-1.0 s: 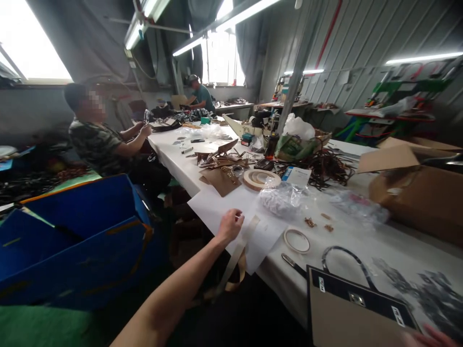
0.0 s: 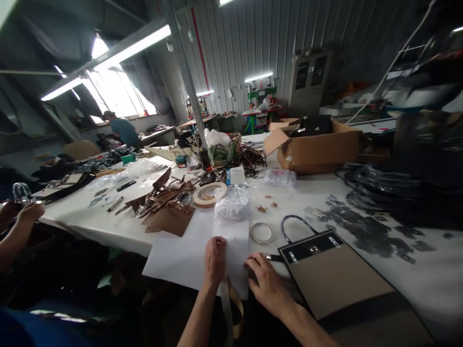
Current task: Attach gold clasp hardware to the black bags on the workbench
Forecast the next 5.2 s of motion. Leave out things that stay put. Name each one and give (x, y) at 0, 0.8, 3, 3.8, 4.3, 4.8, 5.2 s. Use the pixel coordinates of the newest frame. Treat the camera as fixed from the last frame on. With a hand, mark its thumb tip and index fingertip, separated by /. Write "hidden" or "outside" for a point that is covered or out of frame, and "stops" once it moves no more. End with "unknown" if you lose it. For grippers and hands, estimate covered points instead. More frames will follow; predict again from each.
long strip of masking tape: (225, 287) (225, 297) (302, 324) (292, 288) (303, 299) (291, 306) (320, 337)
left hand: (223, 240)/(224, 242) (213, 263)/(212, 266) (307, 308)/(312, 322) (295, 285)/(279, 255) (305, 307)/(299, 267) (296, 292)/(300, 307) (317, 332)/(326, 341)
right hand: (253, 278)/(244, 268) (239, 265)/(242, 258) unknown

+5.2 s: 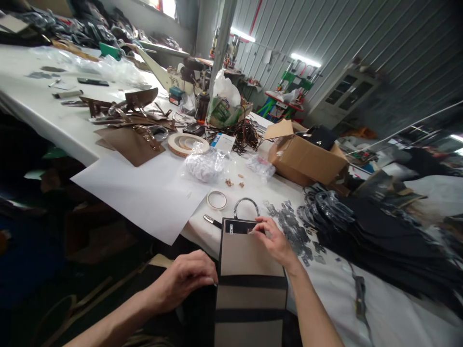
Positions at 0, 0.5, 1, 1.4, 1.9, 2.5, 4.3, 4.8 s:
black and tan bag panel with handle: (250, 270) (250, 270) (250, 270) (250, 270) (250, 270) (250, 270) outside hidden
long strip of masking tape: (215, 282) (207, 275) (207, 251) (214, 256) (216, 271) (189, 264) hidden (154, 233)
left hand: (213, 280)/(217, 287) (205, 272)/(215, 270) (205, 252)/(214, 228) (209, 264)/(223, 236) (217, 273)/(217, 281) (197, 251)/(197, 257) unknown
right hand: (257, 230)/(256, 232) (251, 226)/(250, 226) (254, 218)/(251, 216) (220, 263)/(215, 249) (224, 271)/(217, 274) (247, 230)/(246, 231) outside unknown

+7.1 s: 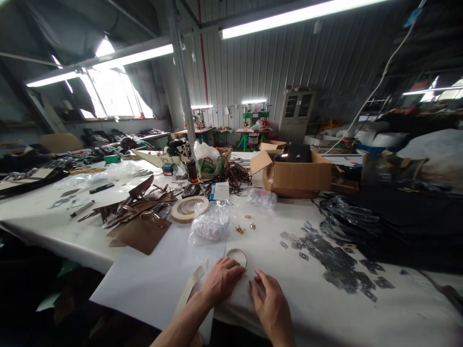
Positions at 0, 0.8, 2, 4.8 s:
right hand: (254, 283)/(255, 272) (251, 284)/(251, 274) (280, 203)/(278, 204) (255, 204)/(254, 199)

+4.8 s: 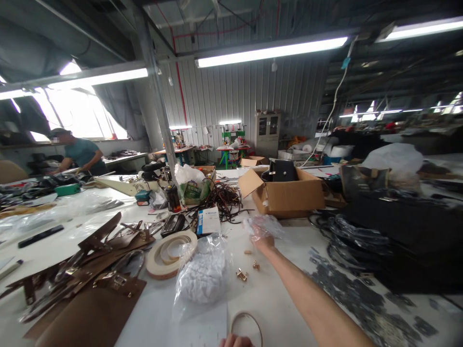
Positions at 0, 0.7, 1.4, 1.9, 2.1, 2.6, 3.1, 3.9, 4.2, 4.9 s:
white paper hardware wrapper: hidden hidden (272, 277) (291, 322) outside outside outside outside (312, 323) (269, 250)
white paper hardware wrapper: hidden hidden (277, 279) (301, 329) outside outside outside stops
right hand: (252, 235)/(251, 227) (261, 247)/(256, 237) (288, 288)/(272, 274) outside/(300, 317) outside outside outside (340, 322)/(328, 314) (337, 329)/(319, 311) (284, 255)/(282, 253)

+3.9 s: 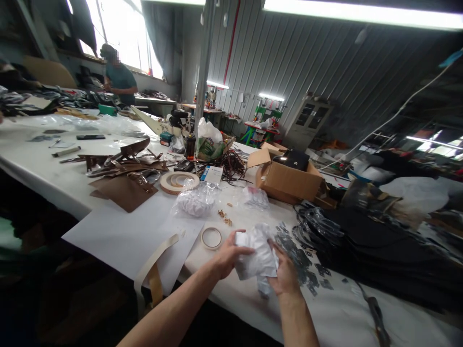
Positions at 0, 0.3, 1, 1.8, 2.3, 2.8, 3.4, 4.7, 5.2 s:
white paper hardware wrapper: (255, 253) (253, 228) (248, 194) (257, 182) (303, 226) (355, 285) stops
white paper hardware wrapper: (263, 284) (263, 284) (263, 284) (263, 284) (263, 284) (263, 265) (249, 253) (247, 238) (253, 208)
left hand: (251, 250)/(245, 232) (242, 219)/(240, 226) (234, 185)/(232, 193) (241, 164)/(240, 172) (246, 212)/(242, 205) (271, 284)/(259, 253) (254, 283)/(256, 266) (243, 225)/(238, 215) (253, 211)/(244, 200)
right hand: (270, 239)/(266, 238) (266, 240)/(262, 236) (257, 206)/(257, 206) (278, 182)/(277, 177) (331, 233)/(331, 231) (372, 298)/(405, 301) (250, 253)/(248, 252) (257, 231)/(252, 231) (255, 216)/(256, 215)

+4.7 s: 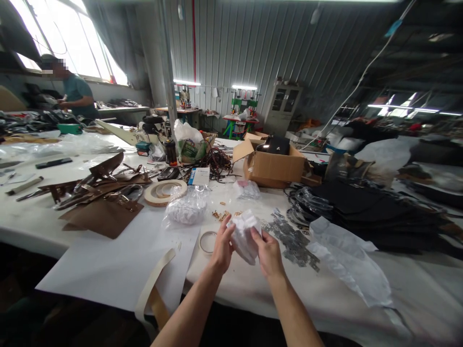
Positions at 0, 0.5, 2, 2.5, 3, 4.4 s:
white paper hardware wrapper: (349, 258) (349, 258) (349, 258) (349, 258) (349, 258) (357, 249)
white paper hardware wrapper: (245, 236) (245, 203) (229, 163) (184, 174) (186, 183) (285, 270)
small translucent wrapping sheet: hidden hidden (241, 208) (239, 204) (253, 169) hidden
left hand: (237, 225)/(231, 215) (245, 208)/(234, 198) (210, 156)/(209, 160) (170, 177)/(170, 179) (174, 192)/(172, 190) (278, 280)/(275, 268)
right hand: (252, 228)/(248, 228) (248, 212)/(249, 211) (253, 181)/(256, 175) (234, 197)/(235, 198) (262, 158)/(261, 163) (383, 298)/(359, 271)

